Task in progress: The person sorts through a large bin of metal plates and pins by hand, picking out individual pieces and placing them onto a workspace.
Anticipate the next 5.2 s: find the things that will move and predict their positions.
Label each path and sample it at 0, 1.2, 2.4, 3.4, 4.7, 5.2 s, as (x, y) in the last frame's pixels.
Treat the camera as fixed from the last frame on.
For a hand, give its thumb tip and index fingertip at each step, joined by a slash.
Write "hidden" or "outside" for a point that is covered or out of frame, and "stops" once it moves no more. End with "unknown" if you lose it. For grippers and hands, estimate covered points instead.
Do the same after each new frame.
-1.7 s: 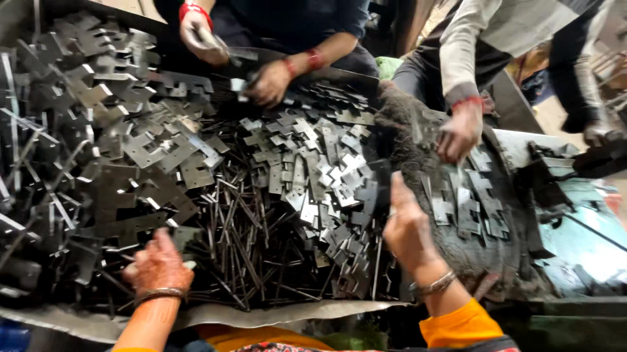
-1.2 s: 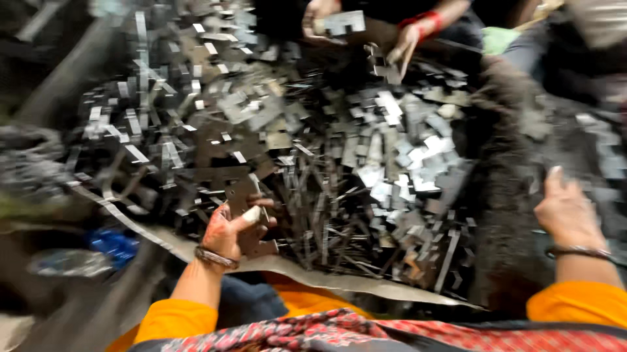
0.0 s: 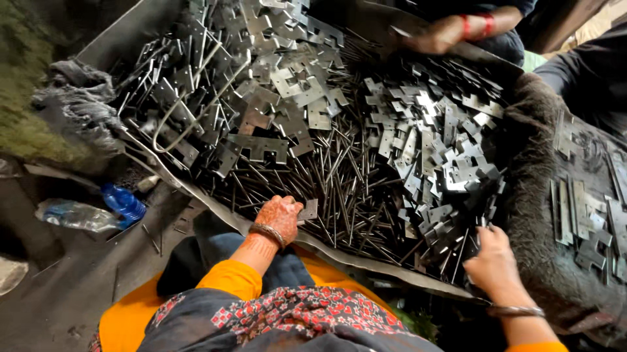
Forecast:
notched steel hinge plate: (304, 210) (275, 200) (393, 203) (587, 237) (587, 237) hidden
notched steel hinge plate: (260, 149) (260, 149) hidden (232, 173) (307, 221) (321, 231)
notched steel hinge plate: hidden hidden hidden hidden (345, 215) (317, 220)
left hand: (292, 218)/(298, 209) (282, 192)/(282, 184) (276, 182)/(270, 174) (224, 168)/(236, 145) (306, 209)/(323, 196) (336, 227)/(348, 225)
right hand: (474, 253)/(480, 223) (369, 206)/(381, 189) (415, 224)/(407, 195) (503, 234)/(502, 206) (381, 234)/(375, 222) (340, 272)/(324, 243)

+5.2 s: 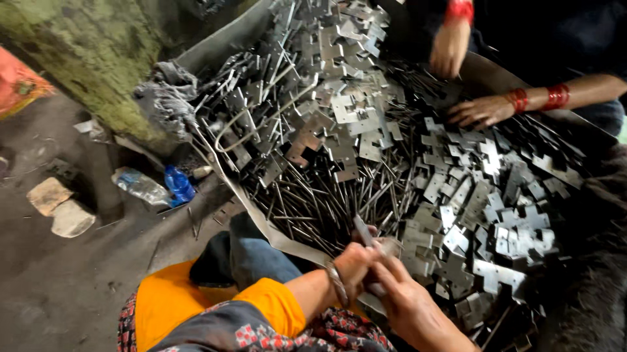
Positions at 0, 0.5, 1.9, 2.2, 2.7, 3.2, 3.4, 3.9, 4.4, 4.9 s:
notched steel hinge plate: (368, 249) (597, 250) outside outside outside outside outside outside hidden hidden
notched steel hinge plate: (365, 238) (595, 250) hidden hidden hidden hidden hidden hidden hidden hidden
notched steel hinge plate: hidden hidden (293, 170) (321, 161) (338, 213) (277, 167) (298, 205) (348, 242) (471, 282) hidden
notched steel hinge plate: hidden hidden hidden (414, 275) (421, 274) (472, 275) (437, 276) (400, 230) (471, 282) hidden
thin steel pin: hidden hidden (312, 192) (312, 197) (312, 204) (312, 210) (312, 212) (362, 246) hidden hidden
left hand: (383, 250)/(393, 252) (275, 189)/(263, 167) (281, 155)/(287, 150) (327, 177)/(333, 162) (344, 223)/(339, 216) (289, 169)/(295, 167) (295, 180)/(306, 179) (351, 230)/(368, 219) (333, 244)/(343, 199) (325, 243)/(336, 189)
right hand: (378, 294)/(369, 261) (605, 293)/(621, 269) (415, 266)/(423, 247) (416, 281)/(426, 255) (439, 268)/(435, 261) (507, 253)/(472, 234) (457, 249)/(439, 244) (402, 237)/(389, 223) (488, 279)/(486, 253) (578, 301)/(584, 282)

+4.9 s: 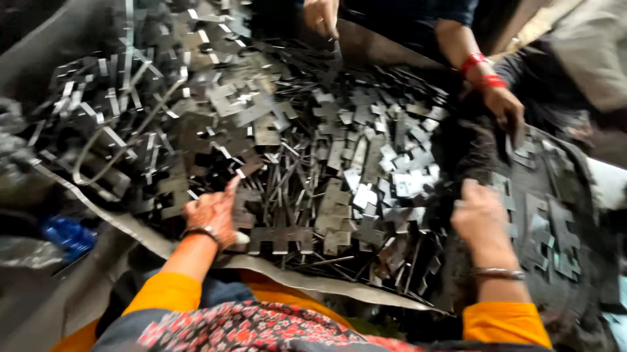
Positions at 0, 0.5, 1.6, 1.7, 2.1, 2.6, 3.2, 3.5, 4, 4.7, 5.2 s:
notched steel hinge plate: hidden (216, 217) (179, 197) (167, 202) (221, 227) (300, 205) (509, 197) (515, 202) (515, 202) hidden hidden
notched steel hinge plate: hidden hidden (325, 254) (330, 235) (352, 209) (301, 212) (507, 198) hidden hidden hidden hidden
thin steel pin: hidden hidden (228, 182) (213, 186) (243, 226) hidden hidden hidden hidden hidden hidden
notched steel hinge plate: hidden hidden hidden hidden hidden hidden hidden (230, 191) (273, 243) (265, 212) (319, 210)
notched steel hinge plate: hidden hidden hidden hidden (328, 222) (328, 222) (328, 222) (328, 222) (330, 219) (344, 215) (317, 211)
left hand: (244, 239)/(237, 181) (218, 213)/(211, 195) (193, 180)/(193, 177) (175, 182)/(174, 177) (231, 209)/(237, 194) (293, 233)/(299, 213) (265, 238)/(276, 220) (244, 194)/(244, 185) (271, 247)/(281, 247) (282, 201)/(286, 190) (321, 234)/(295, 202)
right hand: (456, 204)/(456, 188) (325, 207)/(321, 172) (349, 254)/(338, 249) (356, 245)/(344, 232) (356, 190)/(351, 188) (327, 225)/(314, 201) (481, 201)/(477, 183) (333, 250)/(326, 210) (355, 225)/(346, 209) (363, 238)/(355, 205) (336, 240)/(331, 211)

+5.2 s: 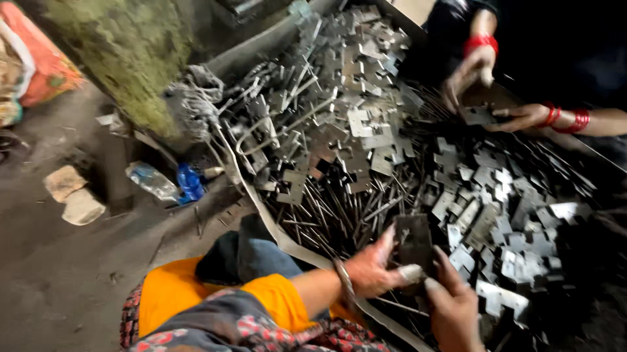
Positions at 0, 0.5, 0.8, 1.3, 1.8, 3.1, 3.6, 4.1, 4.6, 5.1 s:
notched steel hinge plate: (413, 249) outside hidden hidden hidden hidden hidden hidden hidden hidden
notched steel hinge plate: (413, 249) outside hidden hidden hidden hidden hidden hidden hidden hidden
notched steel hinge plate: hidden hidden hidden (344, 175) (338, 215) (450, 280) outside hidden hidden hidden
notched steel hinge plate: hidden hidden hidden (448, 298) (473, 296) (450, 280) outside hidden hidden hidden
notched steel hinge plate: hidden hidden hidden hidden hidden hidden (374, 223) (323, 155) (360, 257) (354, 235)
notched steel hinge plate: hidden hidden hidden hidden hidden hidden hidden hidden (463, 298) (429, 250)
left hand: (406, 273)/(388, 232) (303, 191)/(306, 176) (337, 211)/(333, 207) (362, 198)/(365, 183) (342, 214)/(342, 212) (335, 162)/(348, 132) (367, 237)/(374, 222) (344, 184)/(350, 178) (361, 262)/(366, 262) (369, 231)/(375, 218)
right hand: (423, 286)/(428, 256) outside (517, 308)/(524, 287) (463, 317)/(469, 284) (488, 303)/(494, 280) (480, 305)/(468, 272) outside (421, 296)/(401, 270) (489, 297)/(485, 282) (431, 282)/(433, 258)

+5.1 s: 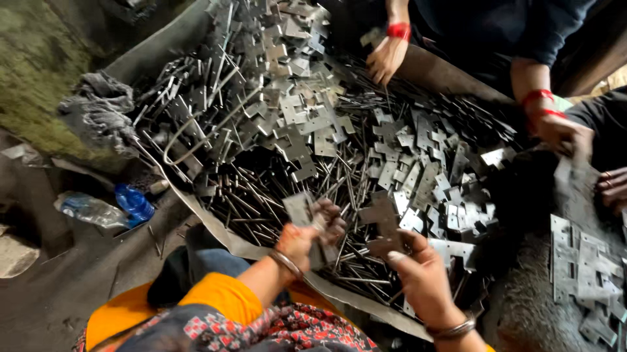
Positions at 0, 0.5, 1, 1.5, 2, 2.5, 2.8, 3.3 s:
notched steel hinge plate: (309, 227) (402, 241) outside hidden hidden hidden hidden hidden
notched steel hinge plate: (382, 225) (402, 241) outside hidden hidden hidden hidden hidden
notched steel hinge plate: hidden hidden hidden hidden (299, 183) (335, 237) (328, 239) hidden
notched steel hinge plate: hidden hidden hidden hidden hidden (420, 236) (373, 225) hidden
left hand: (323, 220)/(327, 205) (335, 223)/(330, 203) (307, 171)/(300, 122) (325, 189)/(322, 180) (313, 210)/(322, 167) (319, 234)/(330, 228) (329, 224)/(343, 215) (357, 243)/(363, 231)
right hand: (388, 256)/(387, 232) (431, 255)/(423, 229) outside (450, 261)/(452, 239) (408, 233)/(412, 227) (441, 254)/(433, 240) (381, 269)/(382, 249) (507, 261)/(507, 262)

